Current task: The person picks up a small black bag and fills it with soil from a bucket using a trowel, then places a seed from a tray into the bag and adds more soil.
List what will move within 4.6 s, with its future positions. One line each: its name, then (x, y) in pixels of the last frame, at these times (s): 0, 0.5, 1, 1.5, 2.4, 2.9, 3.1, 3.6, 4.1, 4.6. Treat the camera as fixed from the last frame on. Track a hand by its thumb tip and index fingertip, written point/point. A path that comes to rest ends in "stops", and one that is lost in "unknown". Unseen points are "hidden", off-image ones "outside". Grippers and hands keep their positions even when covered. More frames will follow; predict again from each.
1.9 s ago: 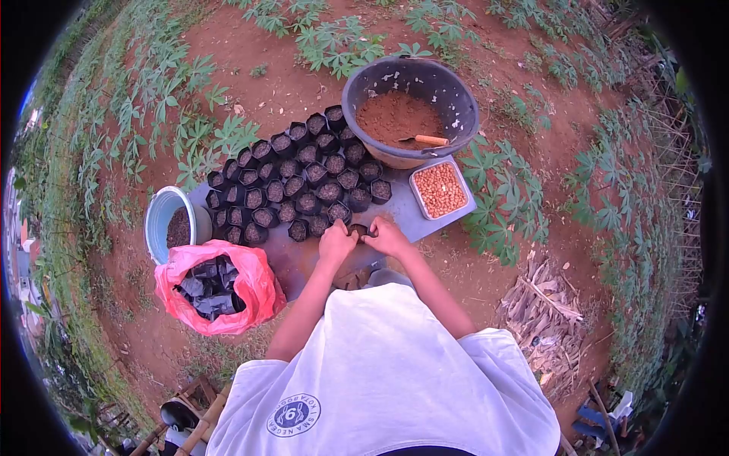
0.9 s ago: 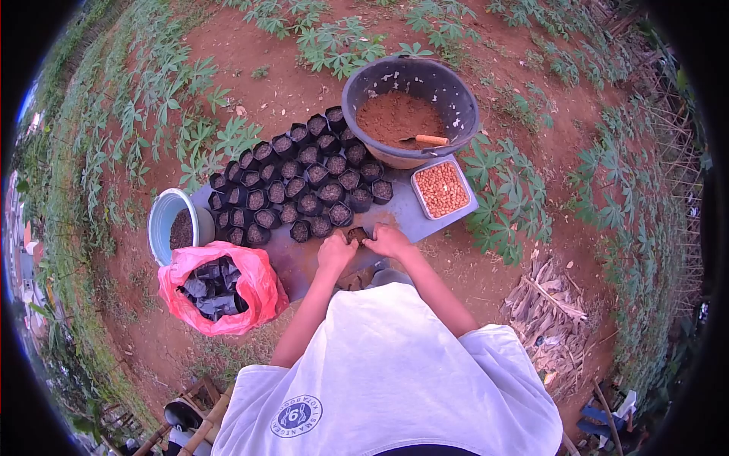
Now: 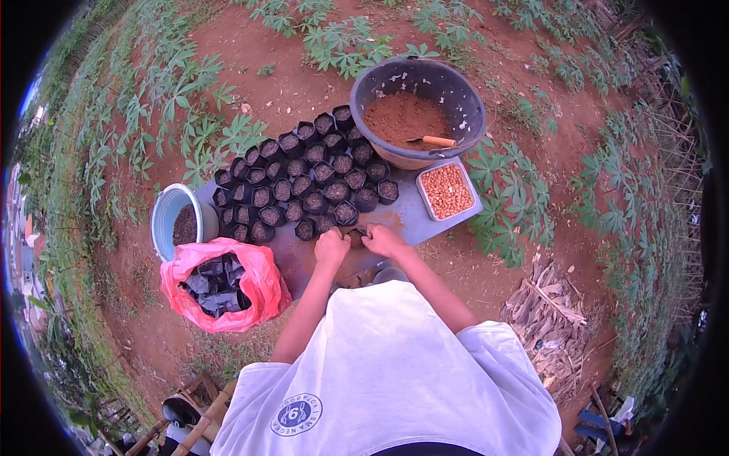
small black planting bag with soil: (354, 238) (353, 223) (367, 240) stops
left hand: (347, 236)/(337, 237) (341, 221)/(332, 228) (360, 241)/(352, 245) (354, 244)/(354, 245) (369, 245)/(365, 242) (367, 252)/(364, 241) (367, 253)/(364, 241) (367, 253)/(363, 241) (367, 252)/(363, 237) (363, 245)/(361, 231)
right hand: (361, 240)/(372, 237) (365, 219)/(377, 223) (375, 236)/(383, 235) (384, 236)/(385, 236) (381, 241)/(384, 237) (379, 241)/(379, 236) (377, 242)/(376, 238) (373, 245)/(375, 242) (374, 252)/(378, 249) (369, 252)/(380, 249)

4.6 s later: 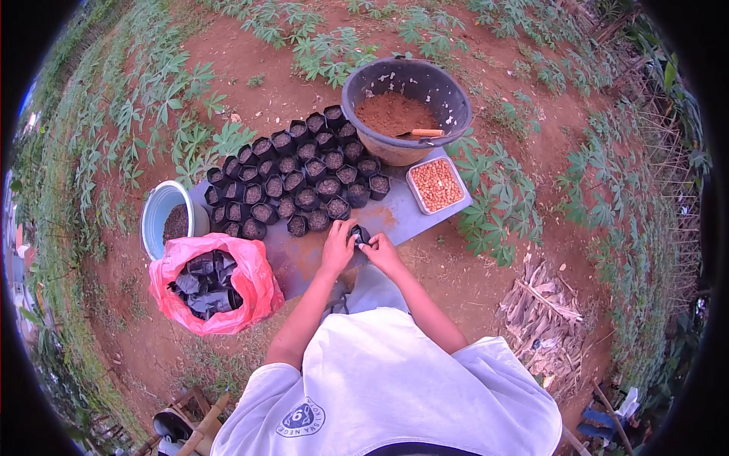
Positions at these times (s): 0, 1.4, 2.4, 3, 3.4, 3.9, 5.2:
left hand: (357, 237)/(354, 222) (352, 240)/(346, 238) (354, 241)/(350, 239) (361, 243)/(355, 236) (362, 242)/(357, 232) (360, 243)/(356, 233) (354, 245)/(359, 239)
right hand: (363, 246)/(373, 242) (372, 238)/(378, 235) (371, 243)/(375, 238) (373, 234)/(379, 232) (375, 234)/(378, 228) (377, 236)/(378, 225) (374, 246)/(368, 239)

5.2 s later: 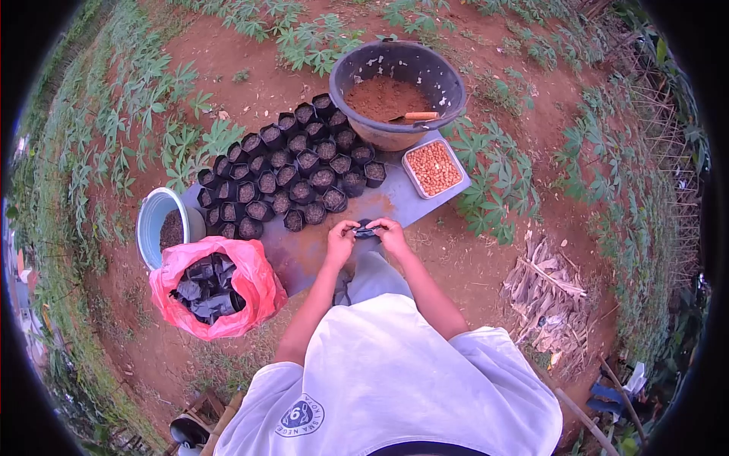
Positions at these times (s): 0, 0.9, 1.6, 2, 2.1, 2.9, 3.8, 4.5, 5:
left hand: (353, 232)/(358, 225) (357, 236)/(359, 228) (361, 234)/(358, 228) (362, 234)/(360, 229) (362, 234)/(360, 231) (363, 243)/(362, 239) (356, 232)/(358, 226) (361, 248)/(359, 225) (363, 240)/(360, 225)

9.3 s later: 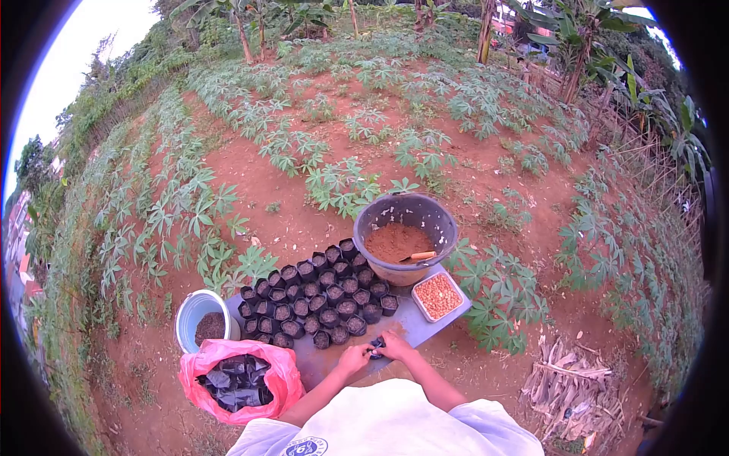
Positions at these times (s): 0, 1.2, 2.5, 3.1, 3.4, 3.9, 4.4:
right hand: (375, 351)/(381, 336) (377, 342)/(377, 340) (377, 346)/(374, 343) (386, 366)/(377, 344) (383, 362)/(376, 345) (377, 355)/(376, 344) (377, 354)/(375, 347)

